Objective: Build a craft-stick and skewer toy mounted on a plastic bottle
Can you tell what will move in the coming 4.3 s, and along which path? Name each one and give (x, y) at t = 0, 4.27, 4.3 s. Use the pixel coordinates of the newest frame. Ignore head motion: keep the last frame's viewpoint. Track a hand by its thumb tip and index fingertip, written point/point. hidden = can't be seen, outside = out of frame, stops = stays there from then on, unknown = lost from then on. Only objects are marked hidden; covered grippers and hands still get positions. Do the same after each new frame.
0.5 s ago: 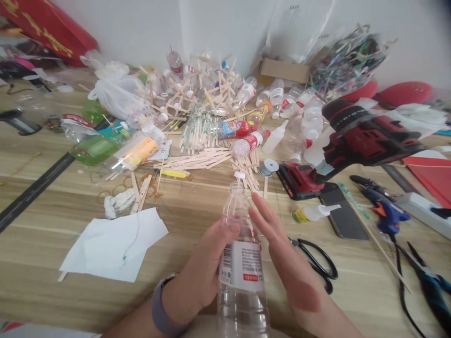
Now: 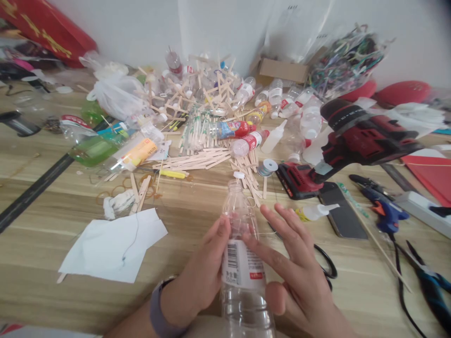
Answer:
clear plastic bottle with red and white label: (244, 265) (205, 292) (205, 292)
left hand: (246, 246)/(251, 213) outside/(243, 260) outside/(243, 260)
right hand: (264, 305)/(242, 238) (273, 297)/(258, 277) (273, 296)/(259, 277)

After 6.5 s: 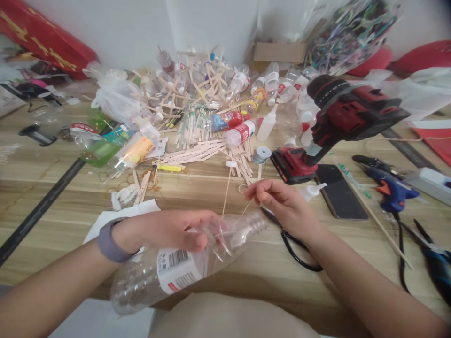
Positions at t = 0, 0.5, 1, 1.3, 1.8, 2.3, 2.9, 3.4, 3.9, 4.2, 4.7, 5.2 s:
clear plastic bottle with red and white label: (185, 265) (170, 264) (172, 268) (175, 262) (173, 269) (179, 299) (181, 295) (172, 287) (175, 272) (182, 246) (160, 257) (161, 252)
thin pale string: (247, 207) (231, 216) hidden hidden hidden (236, 225) (248, 210) (257, 200) (263, 193) (261, 175) (231, 195) (222, 192)
left hand: (222, 247)/(229, 239) (208, 227)/(219, 228) (216, 233)/(225, 251) (216, 228)/(228, 245) (216, 230)/(229, 244) (223, 269)/(235, 238) (219, 274)/(235, 254) (209, 263)/(228, 234) (200, 286)/(221, 228) (203, 264)/(208, 218) (189, 238)/(191, 209) (221, 199)/(225, 197)
right hand: (259, 191)/(258, 200) (249, 196)/(243, 199) (245, 242)/(227, 236) (250, 239)/(236, 232) (260, 231)/(243, 233) (263, 234)/(258, 238) (273, 233)/(272, 234) (267, 178)/(269, 190) (268, 154)/(274, 167) (268, 158)/(265, 172) (238, 180)/(244, 187) (224, 183)/(229, 190)

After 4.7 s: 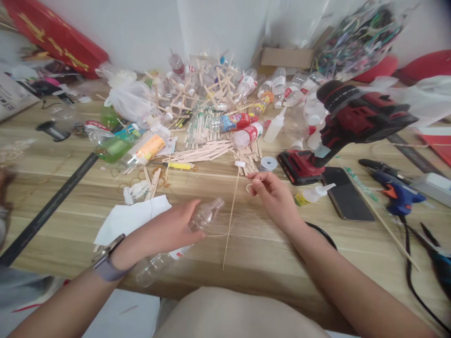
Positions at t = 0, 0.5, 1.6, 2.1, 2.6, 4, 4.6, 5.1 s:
thin pale string: (243, 192) (235, 188) (230, 191) (237, 192) (234, 191) (239, 189) (240, 190) (241, 186)
left hand: (202, 231)/(202, 205) (234, 195)/(238, 194) (226, 198)/(219, 208) (234, 200)/(224, 203) (235, 195)/(233, 203) (240, 194)/(242, 205) (236, 189)/(231, 197) (238, 186)/(238, 193)
right hand: (252, 178)/(255, 185) (239, 180)/(242, 187) (239, 232)/(233, 228) (244, 195)/(239, 193) (231, 189)/(230, 189) (234, 186)/(233, 185) (240, 188)/(238, 189) (248, 188)/(245, 191)

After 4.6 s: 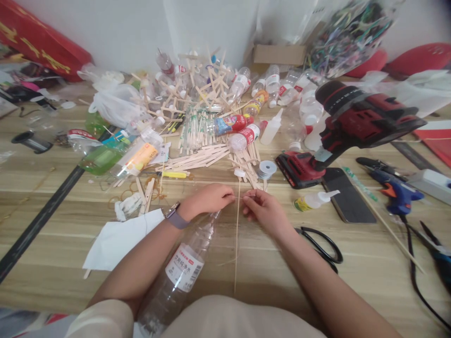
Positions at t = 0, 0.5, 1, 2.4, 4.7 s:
bamboo skewer with white cap on its end: (237, 232) (238, 232) (237, 234) (233, 232) (239, 241)
left hand: (235, 198)/(230, 207) (237, 195)/(237, 202) (238, 199)/(239, 204) (242, 193)/(234, 201) unknown
right hand: (239, 196)/(237, 196) (247, 199)/(244, 201) (243, 193)/(236, 195) (244, 198)/(243, 202) (254, 217)/(241, 220)

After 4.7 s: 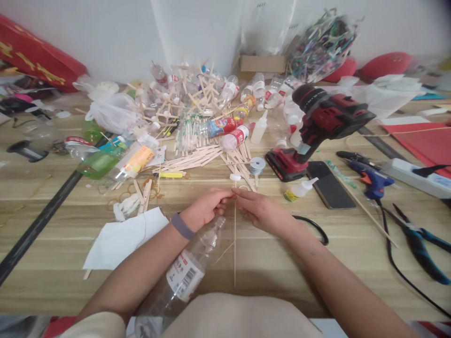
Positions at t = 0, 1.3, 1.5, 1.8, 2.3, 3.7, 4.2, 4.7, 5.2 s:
bamboo skewer with white cap on its end: (235, 232) (225, 233) (227, 232) (228, 232) (227, 233) (226, 231) (228, 228) (227, 227) (229, 224)
right hand: (248, 208)/(236, 212) (242, 194)/(238, 198) (239, 197)/(237, 203) (234, 195)/(233, 203) (228, 190)/(228, 188) (235, 197)/(232, 202) (237, 194)/(233, 198) (237, 195)/(233, 197) (241, 196)/(237, 195)

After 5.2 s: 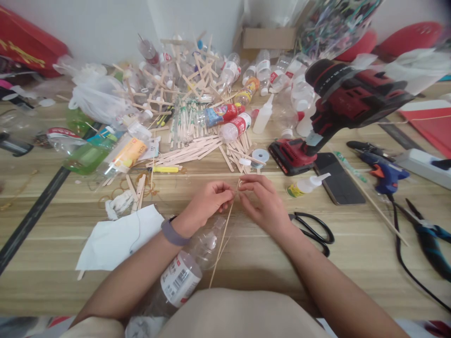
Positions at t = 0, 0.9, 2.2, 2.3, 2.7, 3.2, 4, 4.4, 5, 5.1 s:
bamboo skewer with white cap on its end: (228, 224) (226, 225) (221, 223) (221, 223) (223, 221) (229, 215) (241, 210) (254, 217) (261, 217) (263, 216)
thin pale string: (236, 191) (237, 190) (226, 243) (229, 248) (232, 269) (233, 275) (234, 199) (230, 189) stops
left hand: (235, 194)/(233, 198) (236, 193)/(233, 197) (226, 186)/(223, 191) (227, 183)/(225, 190) (226, 187)/(224, 190) (223, 185)/(222, 186) (229, 187)/(227, 189) (225, 185)/(227, 187) (230, 187)/(231, 188) (230, 187)/(232, 189)
right hand: (241, 193)/(237, 192) (243, 191)/(239, 196) (232, 230)/(228, 232) (239, 236)/(238, 245) (232, 289)/(230, 299) (249, 280)/(253, 296) (235, 200)/(233, 201) (233, 185)/(231, 190) (223, 179)/(227, 185) (223, 179)/(228, 185)

